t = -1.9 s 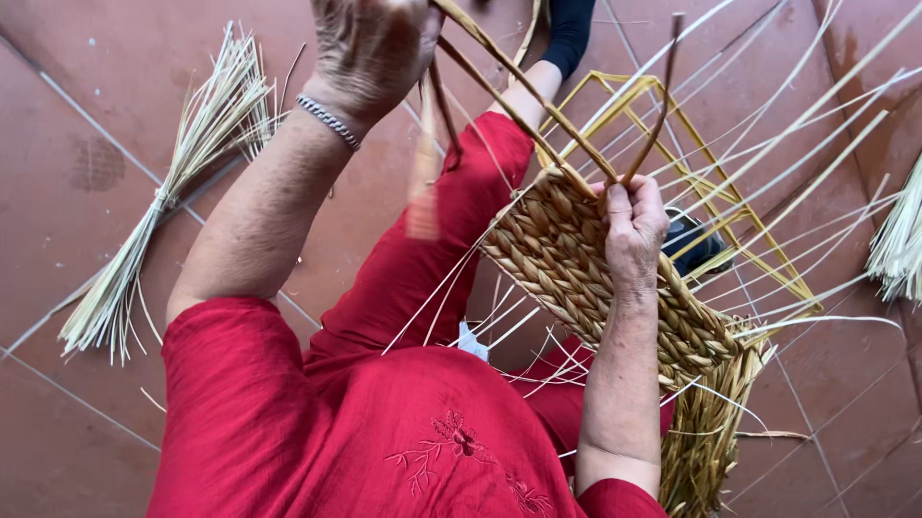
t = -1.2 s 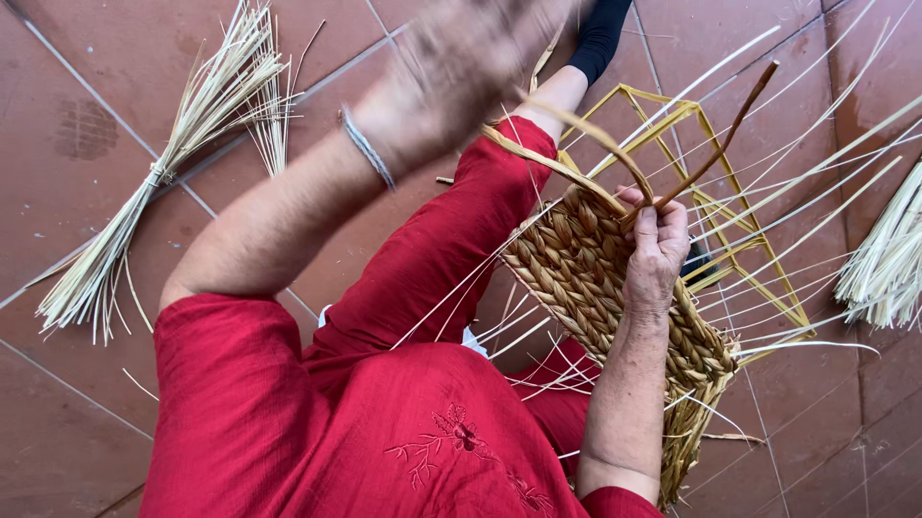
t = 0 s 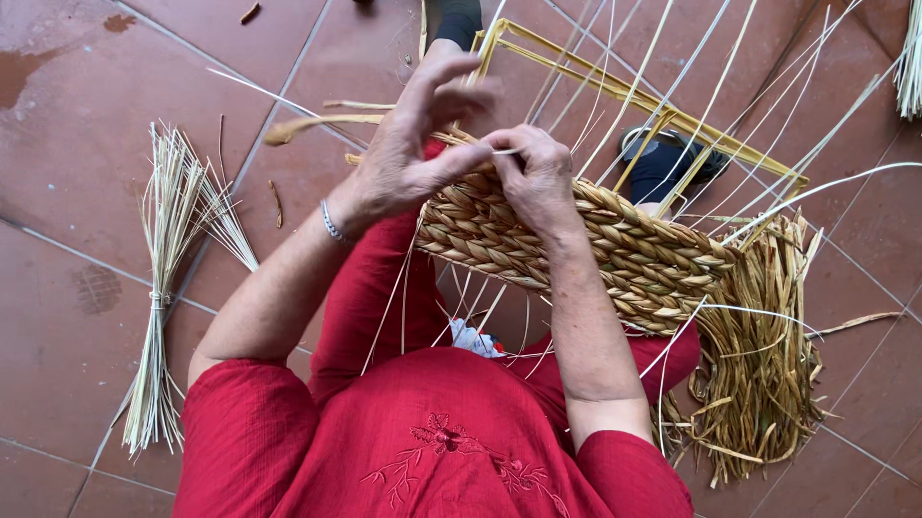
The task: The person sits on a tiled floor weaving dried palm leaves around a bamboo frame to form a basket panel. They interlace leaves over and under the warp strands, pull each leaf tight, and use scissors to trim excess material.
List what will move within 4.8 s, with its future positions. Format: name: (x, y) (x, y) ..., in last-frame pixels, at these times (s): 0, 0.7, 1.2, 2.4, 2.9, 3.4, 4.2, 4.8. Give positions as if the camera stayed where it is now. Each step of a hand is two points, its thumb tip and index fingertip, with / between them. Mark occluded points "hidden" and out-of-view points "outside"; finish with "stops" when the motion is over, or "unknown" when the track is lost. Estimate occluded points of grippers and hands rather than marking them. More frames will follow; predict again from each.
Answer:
left hand: (474, 148)/(469, 76) (406, 131)/(413, 113) (380, 130)/(362, 120) (419, 71)/(417, 67) (192, 2)/(240, 13) (462, 294)/(486, 255) (426, 164)/(414, 147) (447, 138)/(436, 129)
right hand: (501, 150)/(489, 141) (490, 138)/(517, 102) (467, 165)/(467, 142) (514, 133)/(511, 120) (563, 177)/(555, 172) (487, 185)/(475, 187) (515, 204)/(509, 207) (455, 249)/(469, 250)

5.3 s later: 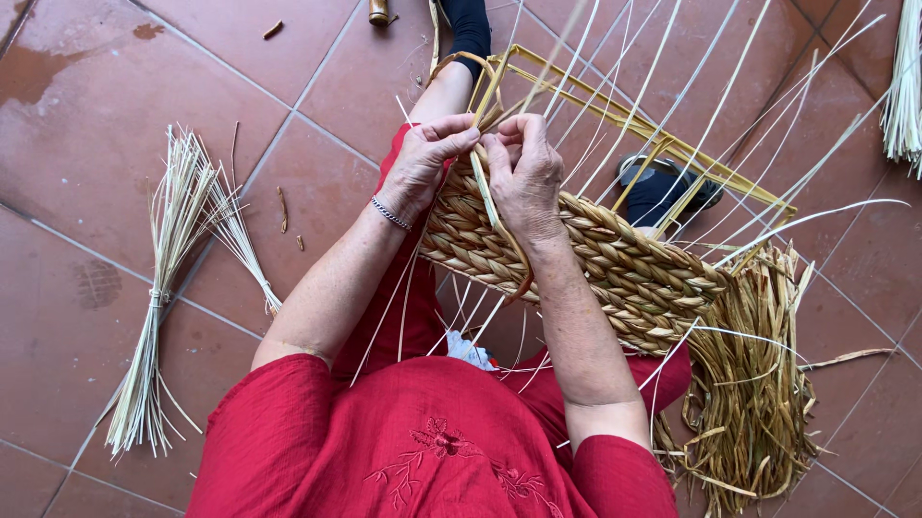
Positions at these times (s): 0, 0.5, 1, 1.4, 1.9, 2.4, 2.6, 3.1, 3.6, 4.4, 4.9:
left hand: (470, 129)/(479, 119) (479, 111)/(490, 114) (488, 129)/(481, 67) (483, 131)/(481, 132) (470, 178)/(492, 152) (483, 161)/(477, 149) (470, 174)/(466, 164) (476, 140)/(485, 99) (488, 153)/(500, 154) (475, 118)/(487, 127) (485, 166)/(481, 157)
right hand: (488, 138)/(504, 132) (539, 114)/(554, 104) (668, 236)/(658, 230) (549, 277)/(557, 254) (582, 179)/(587, 168) (559, 180)/(574, 161) (504, 162)/(531, 160) (526, 198)/(537, 199) (518, 192)/(528, 189) (527, 178)/(543, 180) (508, 181)/(537, 192)

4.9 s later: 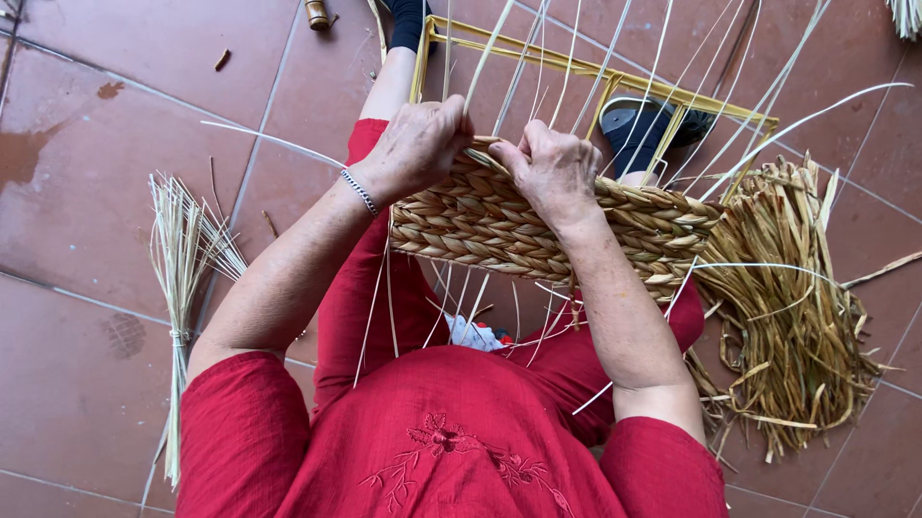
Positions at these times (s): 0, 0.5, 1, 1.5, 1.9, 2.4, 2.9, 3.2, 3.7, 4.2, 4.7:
dried leaf strand: hidden hidden hidden hidden (765, 322) (517, 165) (591, 193) (590, 194) (609, 198) (561, 192) (572, 207)
left hand: (466, 137)/(459, 128) (419, 133)/(420, 126) (328, 128)/(329, 124) (308, 127)/(308, 124) (355, 125)/(349, 114) (426, 154)/(432, 147) (442, 176)/(439, 164) (453, 123)/(445, 115) (461, 124)/(469, 116) (469, 160)/(476, 140) (479, 144)/(477, 131)
right hand: (493, 149)/(526, 154) (667, 259)/(679, 271) (689, 284)/(686, 275) (675, 273)/(694, 244) (759, 317)/(784, 319) (518, 171)/(527, 165) (464, 144)/(476, 141) (475, 146)/(482, 136) (528, 181)/(535, 173) (543, 95)/(545, 88) (514, 143)/(531, 137)

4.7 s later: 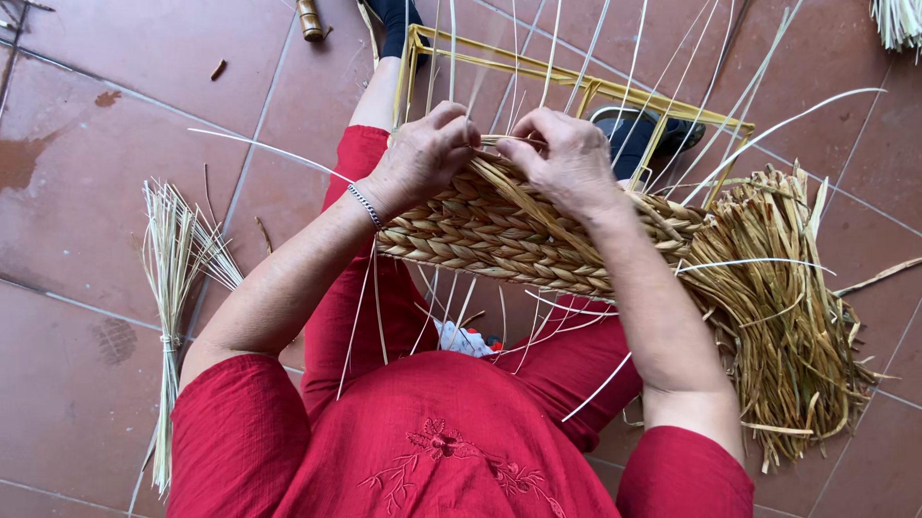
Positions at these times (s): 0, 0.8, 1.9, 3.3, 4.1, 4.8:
left hand: (471, 150)/(469, 138) (477, 141)/(492, 108) (509, 141)/(506, 137) (504, 138)/(517, 136) (534, 154)/(516, 150) (507, 155)/(503, 146)
right hand: (504, 148)/(521, 143) (525, 194)/(545, 196) (563, 159)/(573, 167) (553, 198)/(564, 192) (586, 163)/(586, 167) (537, 174)/(558, 178)

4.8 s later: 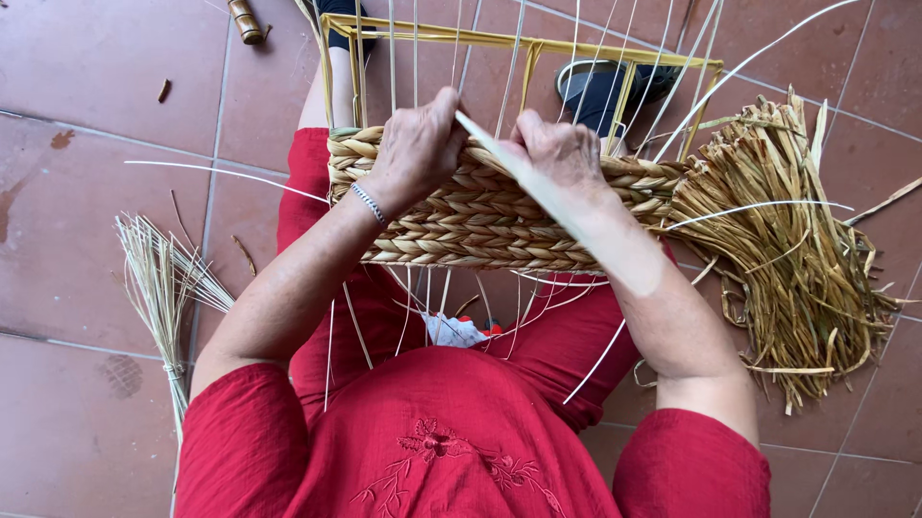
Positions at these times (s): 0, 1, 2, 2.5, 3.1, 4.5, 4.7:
left hand: (463, 128)/(457, 120) (466, 117)/(462, 78) (510, 120)/(494, 120) (484, 143)/(477, 132) (494, 114)/(485, 75) (489, 123)/(493, 123) (495, 119)/(505, 116)
right hand: (499, 144)/(523, 143) (558, 176)/(576, 176) (594, 137)/(598, 145) (501, 132)/(536, 128) (542, 185)/(557, 172) (510, 95)/(499, 77) (515, 88)/(517, 73)

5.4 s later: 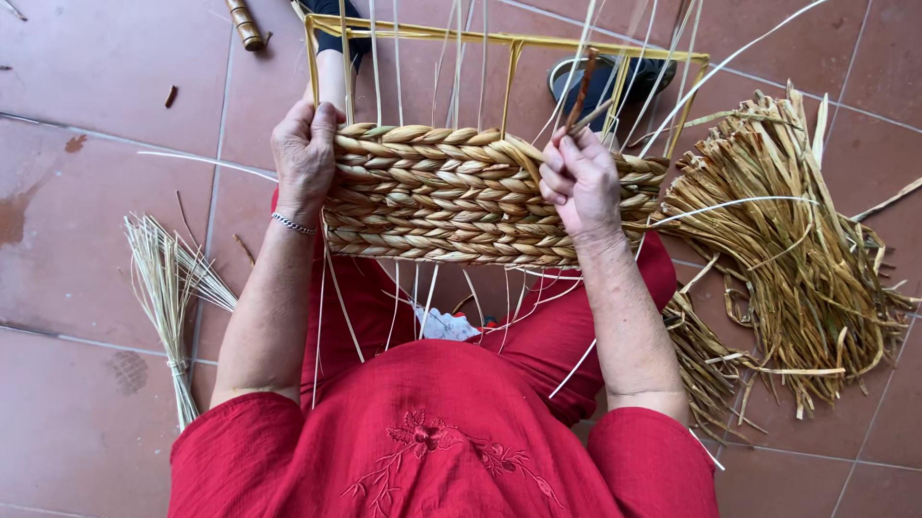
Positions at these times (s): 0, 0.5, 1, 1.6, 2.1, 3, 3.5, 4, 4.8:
dried leaf strand: hidden hidden hidden hidden hidden (698, 295) (710, 292) (698, 231) (614, 190)
left hand: (326, 107)/(338, 121) (311, 122)/(328, 120) (297, 109)/(311, 110) (272, 91)/(286, 103) (259, 79)/(272, 90) (141, 123)/(158, 135) (171, 115)/(192, 123) (253, 121)/(233, 102) (464, 188)/(480, 171)
right hand: (566, 140)/(559, 139) (635, 143)/(625, 127) (582, 213)/(602, 207) (636, 172)/(639, 185) (610, 203)/(614, 212) (636, 274)/(639, 255) (663, 266)/(681, 264) (704, 244)/(708, 229) (593, 180)/(601, 169)

